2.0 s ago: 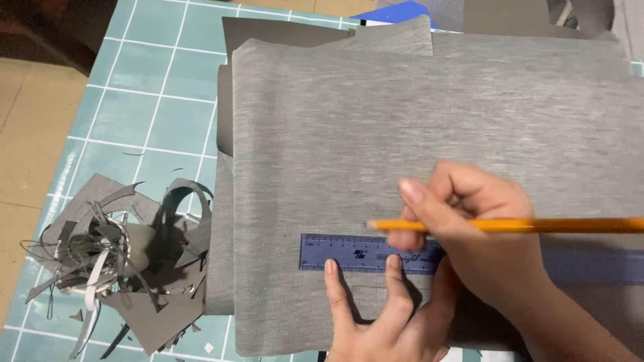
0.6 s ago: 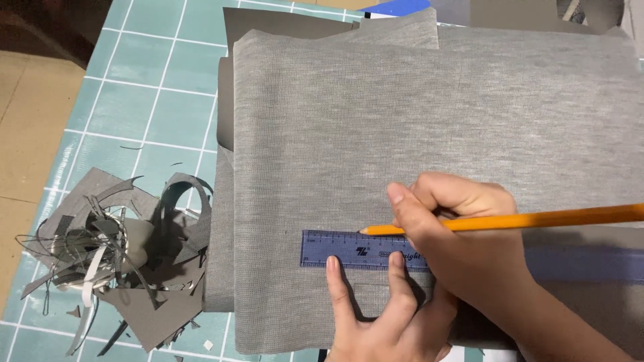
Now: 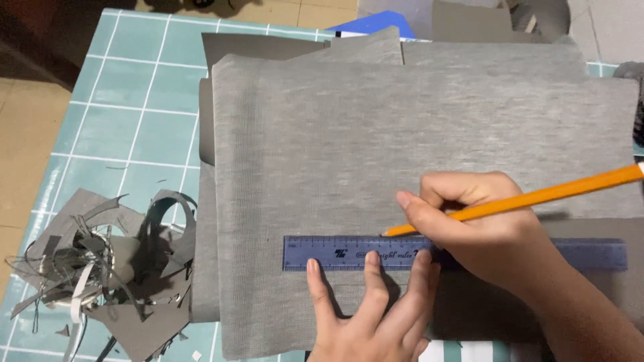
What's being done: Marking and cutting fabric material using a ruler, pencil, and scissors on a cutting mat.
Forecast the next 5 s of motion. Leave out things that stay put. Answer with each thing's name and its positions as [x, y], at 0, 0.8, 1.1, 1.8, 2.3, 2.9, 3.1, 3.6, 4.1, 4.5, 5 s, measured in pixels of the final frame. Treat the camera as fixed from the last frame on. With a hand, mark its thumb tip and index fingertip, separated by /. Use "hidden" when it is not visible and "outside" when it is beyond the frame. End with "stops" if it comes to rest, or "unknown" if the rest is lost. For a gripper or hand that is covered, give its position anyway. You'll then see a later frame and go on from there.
translucent blue ruler: [455, 254] [461, 250] [466, 255] [422, 255] [340, 266] [326, 235] [329, 235] [324, 218] [325, 217] [321, 222] [321, 221]
orange pencil: [523, 200] [566, 217] [605, 216] outside outside [601, 278] [598, 276] [561, 247] [553, 251] [449, 307] [434, 309]
left hand: [435, 322]/[435, 263] [442, 321]/[440, 257] [436, 319]/[441, 264] [347, 286]/[356, 261] [339, 290]/[322, 203] [316, 273]/[317, 190] [323, 276]/[321, 190] [331, 304]/[331, 192] [333, 306]/[331, 192] [333, 308]/[325, 196] [333, 307]/[322, 194]
right hand: [407, 200]/[463, 223] [470, 199]/[525, 226] [607, 164]/[576, 212] [454, 346]/[508, 345] [342, 344]/[361, 343] [606, 195]/[504, 185] [605, 194]/[507, 187] [606, 201]/[518, 201] [578, 234]/[529, 214] [417, 264]/[393, 256] [411, 254]/[385, 286]

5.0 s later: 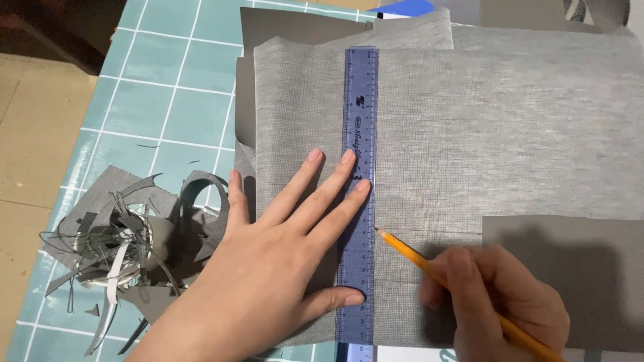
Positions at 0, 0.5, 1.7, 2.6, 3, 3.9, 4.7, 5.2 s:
translucent blue ruler: [358, 211] [360, 208] [360, 208] [441, 247] [452, 302] [464, 311] [476, 188] [468, 139]
orange pencil: [483, 310] [459, 316] [416, 309] [547, 345] outside outside outside [636, 252]
left hand: [365, 301]/[365, 183] [365, 298]/[369, 181] [368, 303]/[374, 181] [420, 325]/[441, 260] outside/[446, 320] [450, 299]/[474, 229] [447, 305]/[502, 222] [478, 276]/[478, 200]
right hand: [458, 250]/[426, 282] [425, 275]/[429, 317] [396, 279]/[415, 327] [484, 349]/[529, 331] outside [548, 270]/[582, 277] [592, 191]/[608, 210] [570, 203]/[586, 223]

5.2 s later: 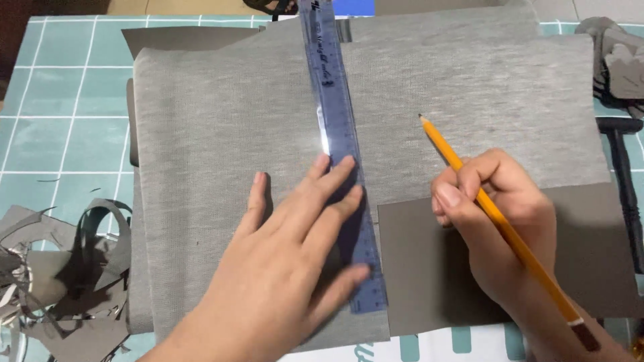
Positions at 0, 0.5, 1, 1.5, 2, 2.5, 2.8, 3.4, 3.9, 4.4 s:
translucent blue ruler: [339, 136] [344, 112] [346, 103] [346, 96] stops
orange pencil: [506, 229] [496, 227] [492, 226] [500, 221] [487, 239] [494, 240] [493, 243] [495, 241] [496, 233] [500, 213]
left hand: [367, 273]/[357, 196] [356, 264]/[357, 194] [360, 260]/[356, 181] [359, 252]/[356, 182] [360, 245]/[356, 175] stops
right hand: [447, 187]/[463, 206] [443, 192]/[464, 211] [441, 193]/[463, 212] [482, 184]/[465, 214] [469, 184]/[439, 234] [476, 177]/[463, 242] [461, 184]/[458, 249] [467, 184]/[455, 243] [480, 173]/[460, 231] [526, 157]/[452, 193]

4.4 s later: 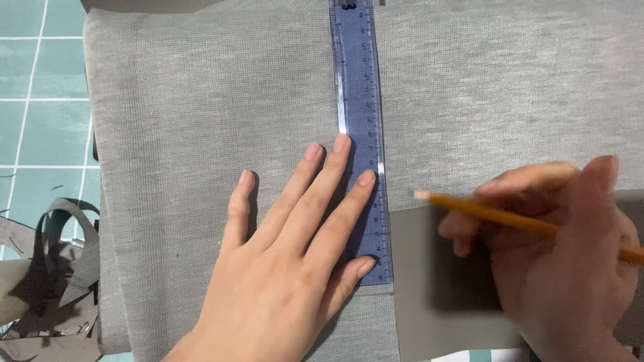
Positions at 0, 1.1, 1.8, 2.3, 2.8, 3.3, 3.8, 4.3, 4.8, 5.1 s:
translucent blue ruler: [358, 68] [357, 70] [356, 68] [345, 55] [266, 170] [324, 294] [342, 294] [347, 292] [351, 290] [356, 293]
orange pencil: [553, 231] [536, 292] [536, 292] [588, 266] [444, 348] [570, 353] [563, 307] [563, 310] [560, 301] [624, 178]
left hand: [374, 257]/[369, 174] [370, 252]/[368, 170] [363, 254]/[365, 170] [358, 257]/[355, 175] [344, 317]/[340, 238] outside/[379, 314] [379, 348]/[393, 308] [400, 304]/[382, 296] [380, 311]/[395, 296] [358, 321]/[393, 298]
right hand: [601, 161]/[488, 199] [432, 235]/[497, 290] [430, 235]/[491, 291] [481, 206]/[515, 275] [371, 317]/[411, 281] [503, 315]/[517, 311] [497, 300]/[537, 296] [486, 293]/[536, 311] [486, 294]/[530, 302] [564, 255]/[577, 203]

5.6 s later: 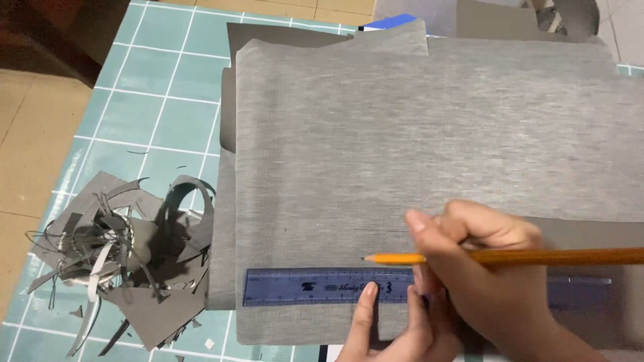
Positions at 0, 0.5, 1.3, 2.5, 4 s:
translucent blue ruler: [421, 289] [418, 286] [423, 288] [423, 293] [331, 182]
orange pencil: [513, 257] [496, 259] [521, 260] [626, 267] [492, 288]
left hand: [358, 297]/[442, 291] [421, 302]/[449, 282] [437, 317]/[454, 292] [432, 325]/[448, 303] [339, 276]/[336, 169]
right hand: [413, 217]/[451, 274] [399, 228]/[432, 282] [418, 233]/[471, 273] outside/[582, 237] [395, 227]/[413, 278]

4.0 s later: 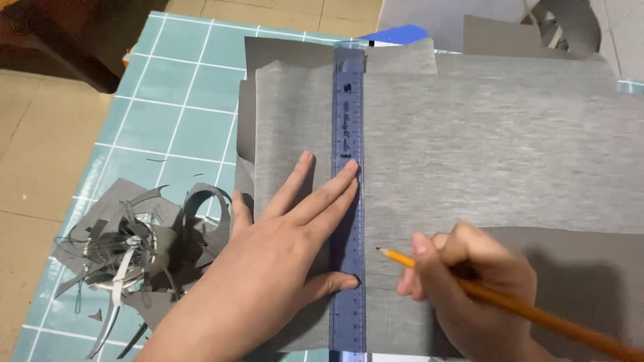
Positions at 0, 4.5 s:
translucent blue ruler: [348, 196] [538, 200]
left hand: [356, 288]/[354, 183] [575, 361]/[535, 326]

